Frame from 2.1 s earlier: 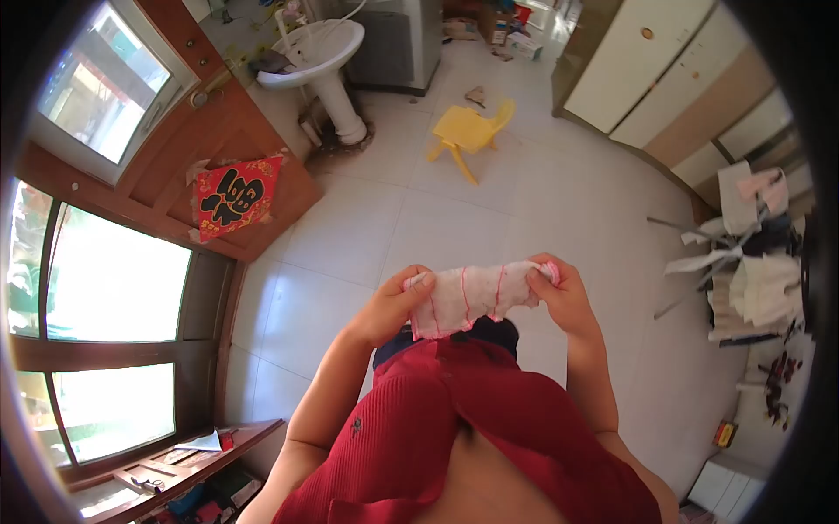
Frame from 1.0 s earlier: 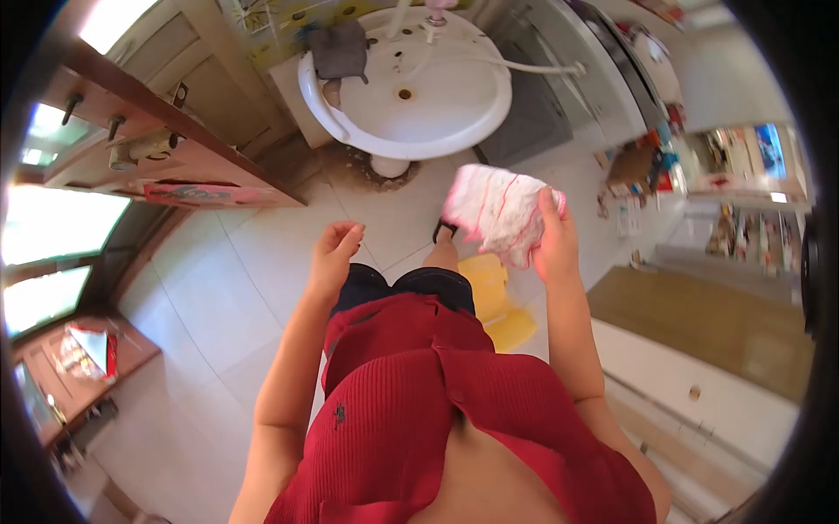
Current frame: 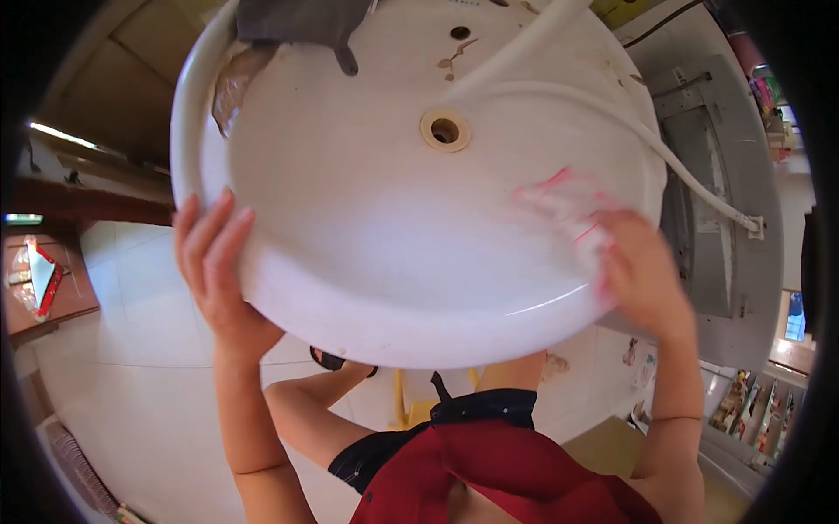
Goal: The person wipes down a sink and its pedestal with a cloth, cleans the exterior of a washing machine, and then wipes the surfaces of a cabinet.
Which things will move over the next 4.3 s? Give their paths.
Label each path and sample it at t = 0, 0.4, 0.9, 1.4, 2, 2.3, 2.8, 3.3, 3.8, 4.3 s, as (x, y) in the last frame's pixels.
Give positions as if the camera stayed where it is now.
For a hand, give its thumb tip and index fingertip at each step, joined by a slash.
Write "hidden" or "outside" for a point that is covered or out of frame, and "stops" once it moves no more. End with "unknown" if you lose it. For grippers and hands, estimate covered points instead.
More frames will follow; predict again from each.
white cloth with pink trim: (574, 214) (583, 201) (614, 281) (524, 285) (570, 157) (510, 175) (494, 158) (483, 176) (497, 187) (465, 179)
left hand: (290, 254)/(247, 209) (273, 245)/(259, 204) (468, 367)/(498, 344) (516, 330)/(486, 280) (502, 325)/(453, 258) (472, 323)/(421, 248) (454, 322)/(395, 262) (440, 326)/(384, 265) (445, 329)/(392, 280) (441, 335)/(399, 304)
right hand: (609, 254)/(601, 224) (600, 216)/(592, 201) (618, 298)/(616, 283) (464, 334)/(519, 288) (561, 158)/(575, 143) (471, 200)/(481, 179) (474, 153)/(489, 137) (450, 203)/(450, 184) (478, 180)/(487, 171) (456, 163)/(449, 151)

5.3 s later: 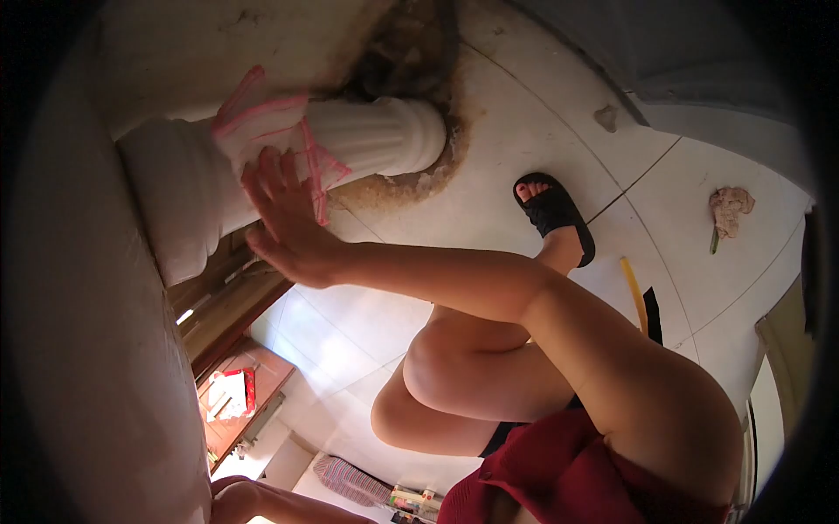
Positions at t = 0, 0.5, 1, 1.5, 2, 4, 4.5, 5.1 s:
white cloth with pink trim: (275, 134) (415, 114) (390, 179) (407, 106) (351, 248) (345, 168) (342, 167) (337, 191)
left hand: (183, 496)/(174, 490) (185, 515)/(174, 498) (180, 508)/(171, 499) (179, 505)/(171, 498) outside/(158, 488) (344, 379)/(340, 375) (359, 393)/(354, 386) (342, 387)/(339, 384)
right hand: (247, 241)/(253, 169) (390, 118)/(389, 118) (396, 157)/(389, 150) (402, 128)/(399, 112) (354, 223)/(333, 222) (363, 177)/(351, 173) (363, 171)/(348, 174) (355, 203)/(343, 188)

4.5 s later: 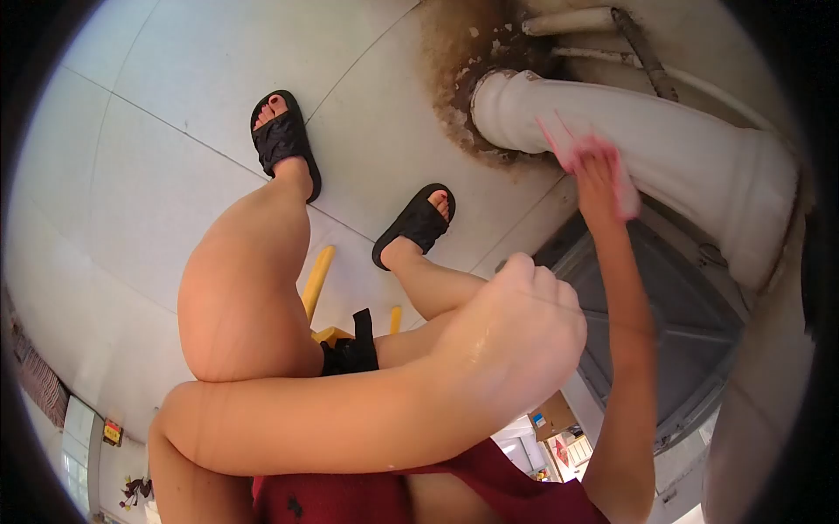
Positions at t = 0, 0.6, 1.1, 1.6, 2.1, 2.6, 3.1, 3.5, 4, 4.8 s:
white cloth with pink trim: (593, 155) (532, 78) (595, 171) (508, 114) (519, 128) (544, 132) (599, 149) (515, 108) (498, 112) (507, 139)
left hand: (527, 340)/(530, 325) (511, 297)/(506, 284) (517, 283)/(528, 256) (501, 307)/(496, 290) (491, 302)/(492, 289) (491, 318)/(494, 303) (488, 318)/(488, 306) (485, 307)/(484, 295) (479, 300)/(483, 282) (493, 280)/(499, 268)
right hand: (581, 172)/(578, 147) (512, 93)/(527, 80) (590, 173)/(585, 150) (517, 143)/(513, 121) (521, 159)/(517, 137) (542, 171)/(538, 146) (577, 176)/(580, 159) (505, 126)/(506, 99) (494, 151)/(498, 125) (513, 173)/(514, 151)

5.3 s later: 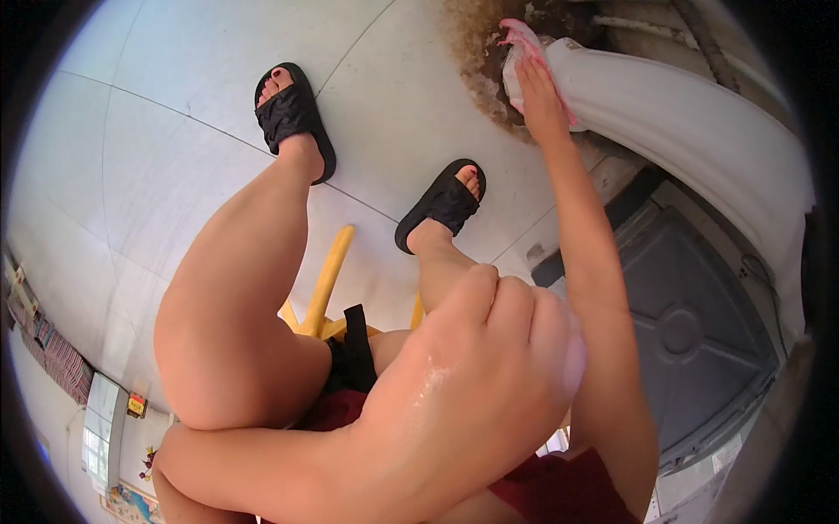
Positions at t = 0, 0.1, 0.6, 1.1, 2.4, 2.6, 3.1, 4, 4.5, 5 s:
white cloth with pink trim: (535, 59) (531, 70) (667, 208) (780, 299) (737, 399) hidden hidden hidden hidden hidden
left hand: (527, 328)/(539, 317) (515, 330)/(528, 324) (534, 405)/(544, 395) (572, 382)/(583, 376) (744, 441)/(775, 373) unknown
right hand: (524, 98)/(520, 66) (534, 113)/(527, 86) (681, 226)/(684, 205) (768, 369)/(795, 354) (703, 428)/(736, 374) unknown

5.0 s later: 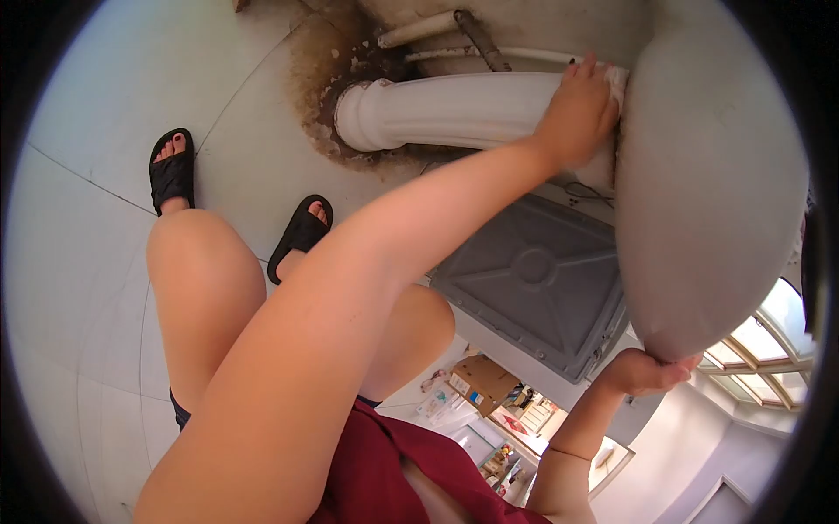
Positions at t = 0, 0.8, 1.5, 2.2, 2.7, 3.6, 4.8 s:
white cloth with pink trim: (611, 84) (530, 257) (566, 173) (552, 153) (552, 156) (568, 101) (423, 115)
left hand: (615, 111)/(611, 99) (540, 194)/(575, 219) (529, 192)/(535, 191) (531, 158)/(541, 161) (528, 149)/(541, 151) (512, 146)/(526, 147) (245, 131)/(273, 128)
right hand: (688, 375)/(696, 322) (515, 332)/(591, 310) (553, 171)/(589, 167) (521, 172)/(542, 142) (525, 192)/(550, 165) (554, 139)/(570, 109) (407, 133)/(405, 112)

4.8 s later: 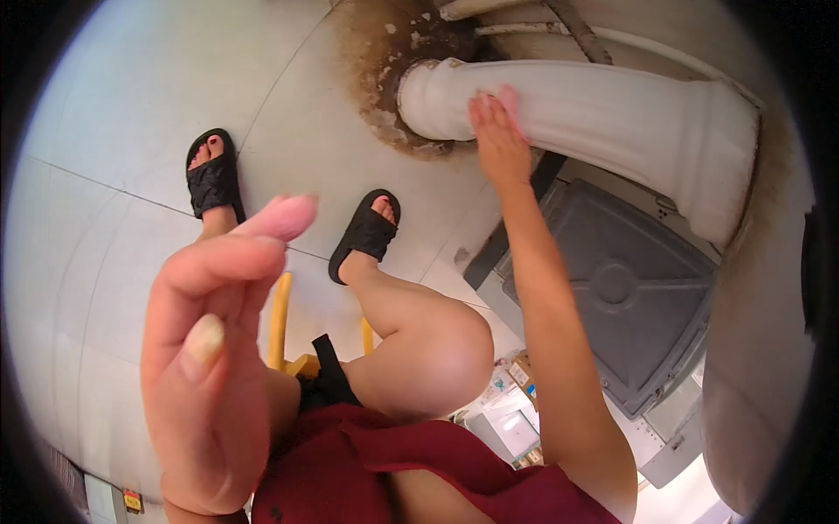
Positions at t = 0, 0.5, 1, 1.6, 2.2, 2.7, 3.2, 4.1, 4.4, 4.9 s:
white cloth with pink trim: (506, 107) (592, 113) (508, 99) (499, 95) (512, 120) (478, 124) (459, 140) (444, 137) (449, 135) (454, 151)
left hand: (189, 334)/(260, 241) (101, 347)/(162, 238) (96, 290)/(135, 217) (97, 284)/(149, 192) unknown
right hand: (486, 130)/(484, 103) (529, 130)/(534, 93) (474, 130)/(470, 98) (469, 124)/(469, 103) (481, 144)/(475, 119) (465, 145)/(456, 123) (451, 155)/(447, 137) (464, 130)/(465, 129) (468, 128)/(468, 124) (464, 141)/(465, 137)

